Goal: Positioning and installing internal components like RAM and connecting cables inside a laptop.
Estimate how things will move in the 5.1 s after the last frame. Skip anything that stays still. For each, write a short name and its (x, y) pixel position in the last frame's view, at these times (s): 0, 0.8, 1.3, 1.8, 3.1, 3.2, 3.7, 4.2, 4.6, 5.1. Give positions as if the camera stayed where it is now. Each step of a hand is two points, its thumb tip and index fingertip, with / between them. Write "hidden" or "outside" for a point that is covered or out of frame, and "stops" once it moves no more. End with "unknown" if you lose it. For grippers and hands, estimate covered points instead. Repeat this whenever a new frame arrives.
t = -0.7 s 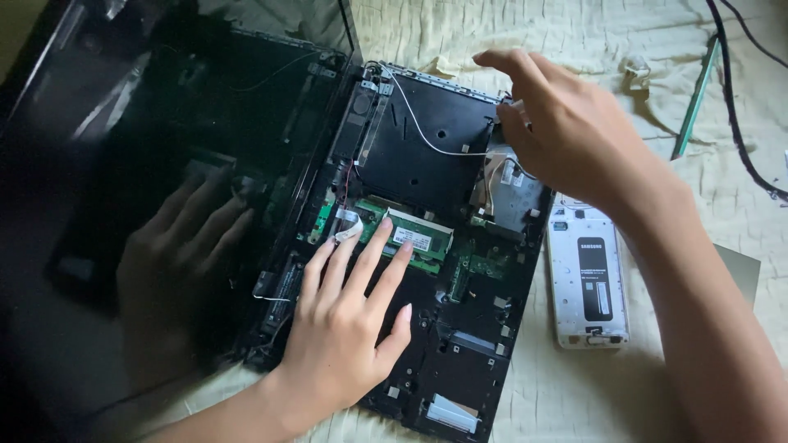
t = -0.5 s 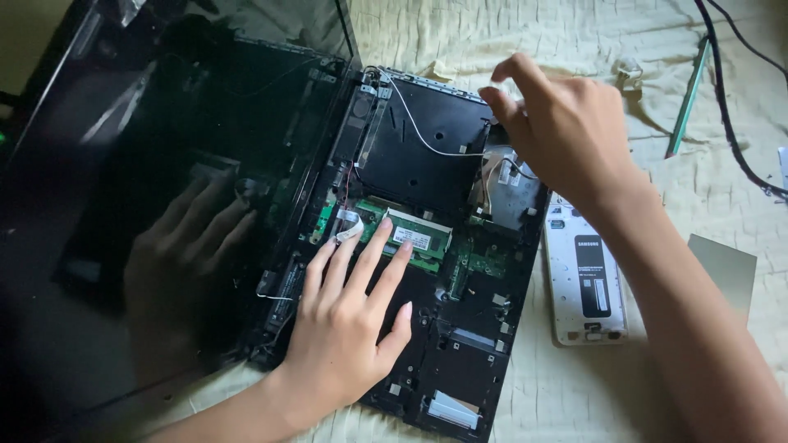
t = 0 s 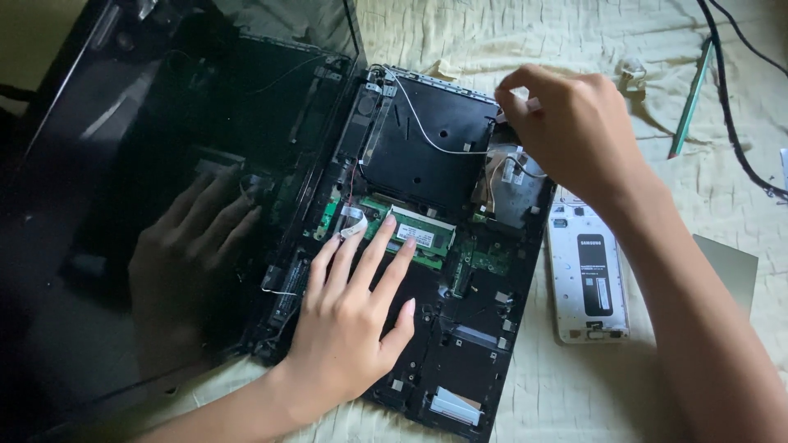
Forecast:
right hand: (506, 92)/(502, 96) (509, 101)/(503, 82) (511, 99)/(504, 82) (500, 91)/(503, 83) (510, 92)/(505, 79) (509, 94)/(505, 77) (509, 95)/(500, 78) (503, 106)/(499, 73) (501, 111)/(492, 74) (496, 100)/(501, 97)

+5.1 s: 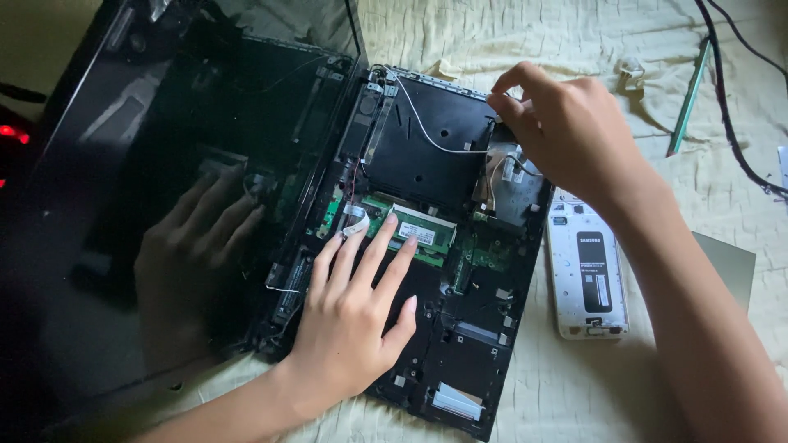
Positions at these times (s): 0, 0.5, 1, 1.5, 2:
small screwdriver with a pale handle: (527, 106) (528, 99) (528, 128) (497, 184) (496, 181)
right hand: (496, 100)/(501, 97) (502, 100)/(498, 68) (497, 139)/(490, 105) (468, 196)/(457, 180) (468, 193)/(458, 178)

